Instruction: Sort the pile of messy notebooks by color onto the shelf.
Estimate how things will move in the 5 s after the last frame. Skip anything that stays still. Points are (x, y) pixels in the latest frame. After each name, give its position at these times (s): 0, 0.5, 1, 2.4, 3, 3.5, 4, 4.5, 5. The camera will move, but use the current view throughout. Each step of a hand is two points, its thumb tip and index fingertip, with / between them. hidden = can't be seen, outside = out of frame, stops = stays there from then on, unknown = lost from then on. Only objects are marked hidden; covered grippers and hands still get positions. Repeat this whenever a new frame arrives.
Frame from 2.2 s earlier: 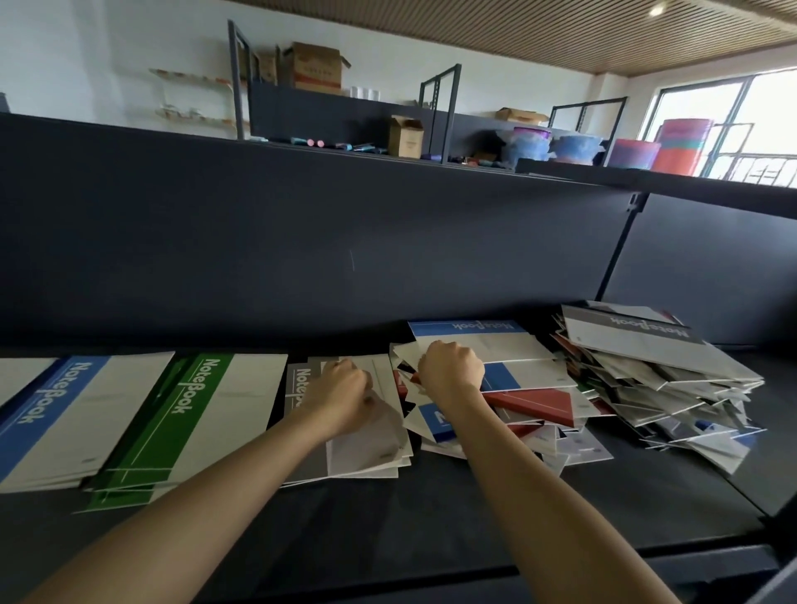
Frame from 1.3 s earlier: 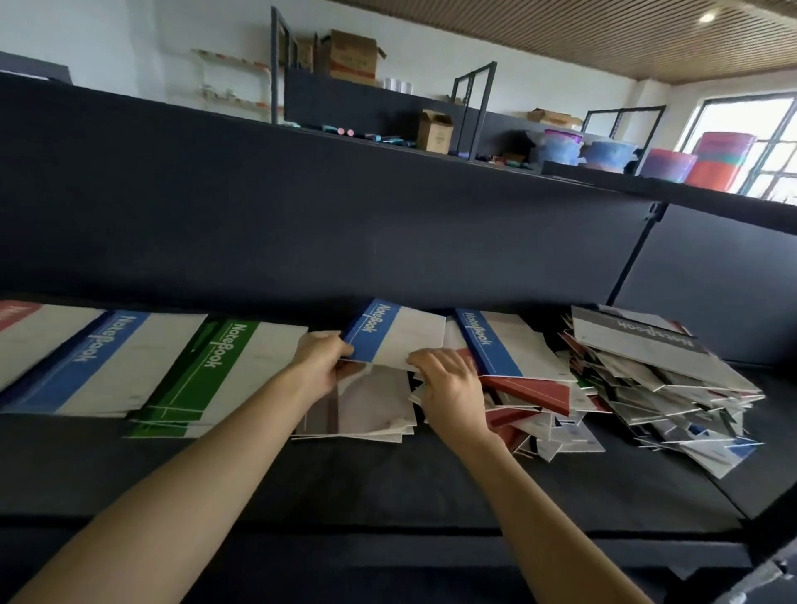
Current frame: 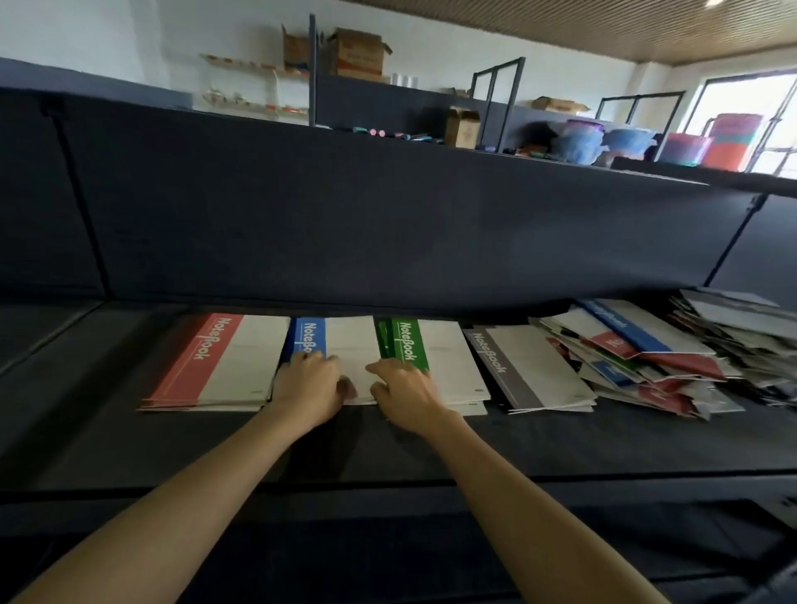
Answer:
blue and white notebook: (641, 328) (641, 328) (640, 326) (415, 330) (339, 355) stops
red and white notebook: (592, 331) (592, 331) (592, 331) (592, 331) (592, 331) (592, 331) (618, 327) (617, 325) (542, 282)
left hand: (348, 374)/(334, 364) (517, 367)/(510, 348) (600, 342)/(587, 332) (405, 356)/(400, 334) (318, 386)/(305, 379) (438, 365)/(436, 356) (543, 356)/(537, 353) (573, 356)/(573, 364) (601, 368)/(608, 370)
right hand: (374, 381)/(365, 361) (540, 362)/(538, 343) (636, 341)/(642, 345) (455, 365)/(443, 357) (355, 383)/(362, 393) (462, 372)/(453, 360) (610, 356)/(617, 344) (616, 346)/(625, 350) (587, 307)/(573, 306)

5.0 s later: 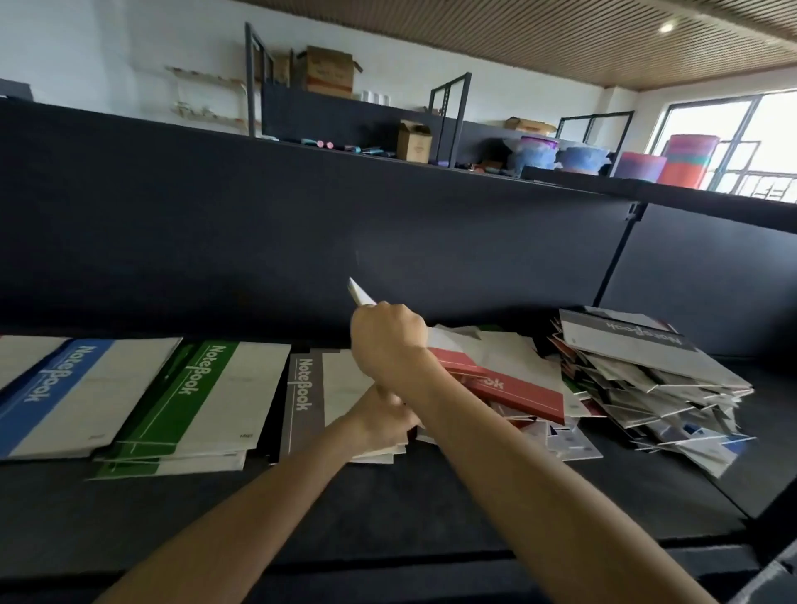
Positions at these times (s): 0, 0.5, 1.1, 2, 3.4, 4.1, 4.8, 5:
red and white notebook: (365, 299) (219, 323) outside outside outside outside hidden hidden
red and white notebook: (511, 376) (511, 376) (511, 376) (511, 376) (413, 328) (184, 336) outside outside
left hand: (411, 405)/(416, 408) (189, 349)/(189, 343) outside (65, 384)/(90, 372) (387, 388)/(393, 384) (137, 322)/(121, 307) outside outside
right hand: (377, 330)/(369, 328) (194, 346)/(213, 351) outside (69, 388)/(91, 396) (425, 335)/(427, 332) (214, 355)/(229, 340) outside outside

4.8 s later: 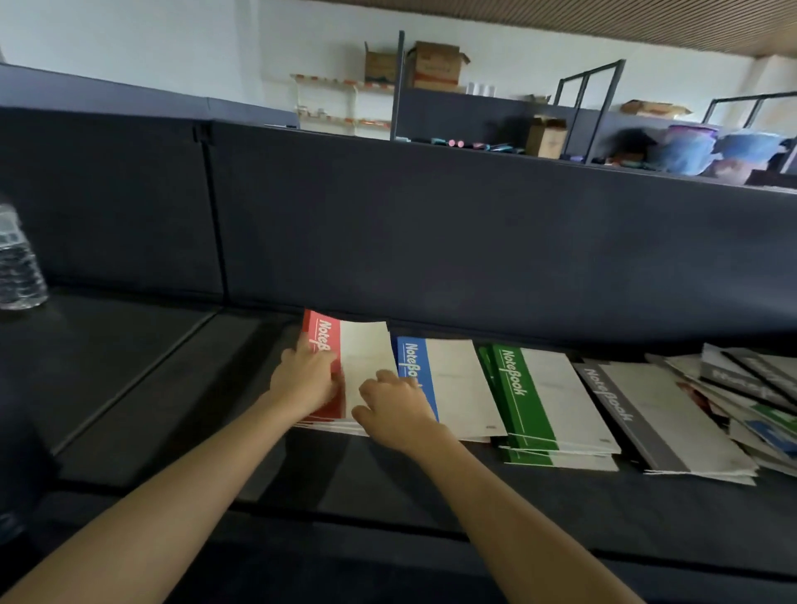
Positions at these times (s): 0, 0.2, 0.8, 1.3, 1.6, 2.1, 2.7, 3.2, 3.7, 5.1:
gray and white notebook: (770, 374) (770, 374) (770, 374) (770, 374) outside outside (691, 388) (728, 412) outside outside
gray and white notebook: (732, 376) (732, 376) (732, 376) (732, 376) (732, 376) (732, 376) (732, 376) (732, 376) outside (722, 379)
left hand: (341, 368)/(336, 354) (337, 379)/(333, 366) (498, 391)/(494, 385) (689, 423)/(679, 402) (754, 430)/(746, 412) (772, 431)/(772, 425) (655, 405)/(655, 388) (657, 431)/(632, 428) (674, 426)/(651, 412) (758, 401)/(793, 424)
right hand: (355, 406)/(367, 398) (359, 412)/(369, 407) (518, 405)/(526, 392) (741, 417)/(737, 403) outside outside (693, 442)/(670, 411) (690, 449)/(667, 441) (793, 408)/(766, 397) (775, 418)/(749, 403)

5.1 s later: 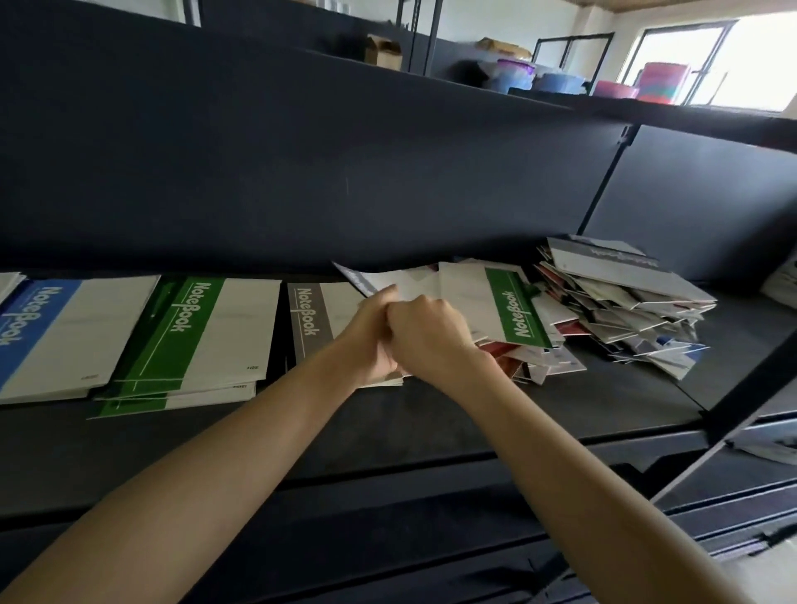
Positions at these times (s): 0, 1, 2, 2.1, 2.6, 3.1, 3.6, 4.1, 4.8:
gray and white notebook: (389, 284) (348, 328) (342, 329) stops
green and white notebook: (492, 305) (492, 305) (357, 277) (347, 278) (214, 259) (187, 315) (201, 327) stops
green and white notebook: hidden hidden (497, 297) (497, 297) (497, 297) (497, 297) (497, 297) (473, 292) (394, 228)
left hand: (402, 300)/(422, 318) (341, 331)/(342, 336) (312, 288)/(257, 211) (295, 292)/(288, 258) (186, 271)/(212, 274) (215, 354)/(221, 345) (237, 349)/(225, 352) (380, 336)/(377, 328) (353, 298)/(319, 277)
right hand: (408, 315)/(402, 304) (395, 312)/(392, 297) (437, 269)/(426, 277) (434, 266)/(423, 275) (227, 279)/(214, 260) (227, 362)/(225, 361) (240, 355)/(231, 342) (428, 316)/(443, 300) (470, 244)/(457, 241)

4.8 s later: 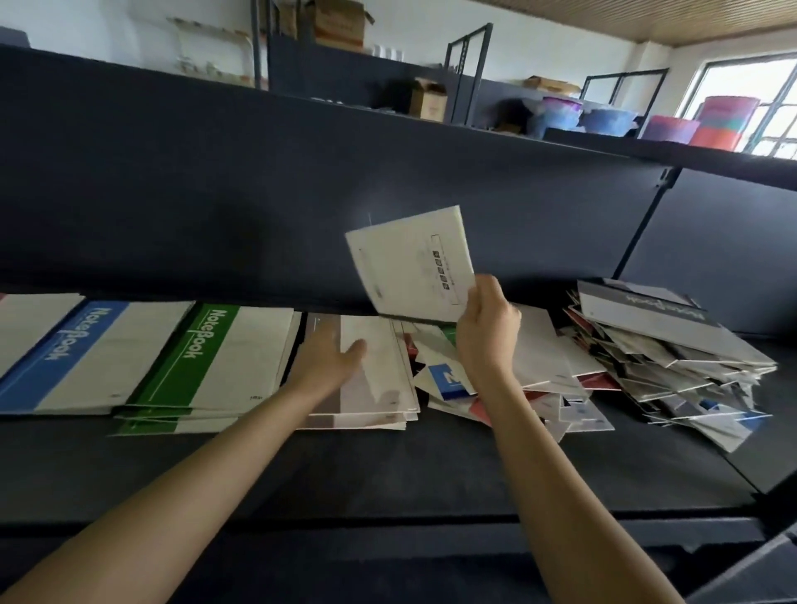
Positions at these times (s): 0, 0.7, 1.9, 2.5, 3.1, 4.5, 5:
green and white notebook: (413, 265) (279, 279) (219, 360) stops
blue and white notebook: (536, 349) (536, 349) (536, 349) (530, 341) (518, 341) (429, 323) (324, 332)
left hand: (362, 336)/(333, 312) (193, 299)/(219, 289) (320, 372)/(327, 366) (401, 379)/(401, 382) (415, 374)/(417, 370) (416, 348)/(434, 368) (291, 362)/(296, 348)
right hand: (479, 290)/(468, 285) (285, 296)/(298, 230) (318, 389)/(320, 374) (465, 347)/(484, 339) (468, 344)/(487, 350) (446, 367)/(442, 344) (316, 409)/(322, 362)

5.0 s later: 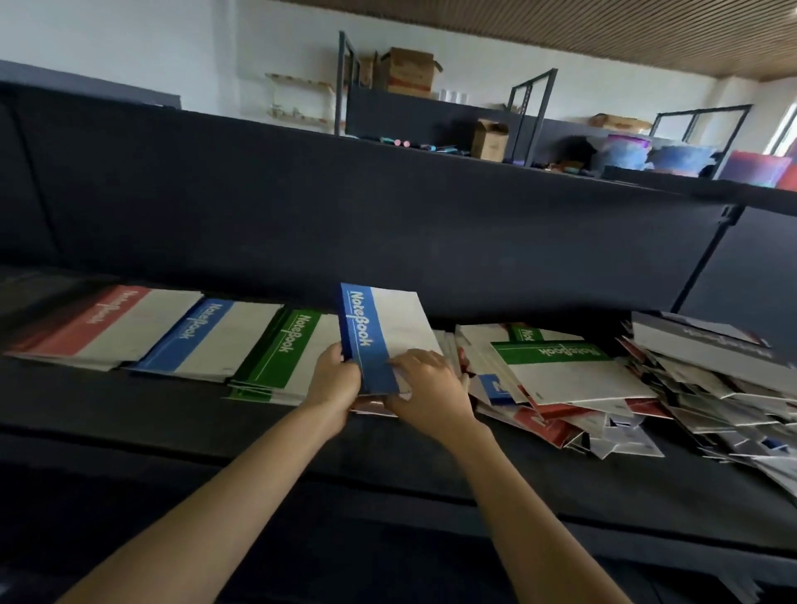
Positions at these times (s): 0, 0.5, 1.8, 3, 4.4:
blue and white notebook: (389, 336) (287, 342) (216, 339) stops
green and white notebook: (570, 371) (570, 371) (570, 371) (570, 368) (442, 350)
left hand: (363, 355)/(367, 345) (229, 347)/(245, 349) (394, 384)/(408, 365) (454, 388)/(461, 392) (466, 360)/(474, 353)
right hand: (381, 395)/(388, 359) (272, 378)/(284, 352) (413, 374)/(419, 361) (522, 373)/(539, 380) (476, 370)/(461, 361)

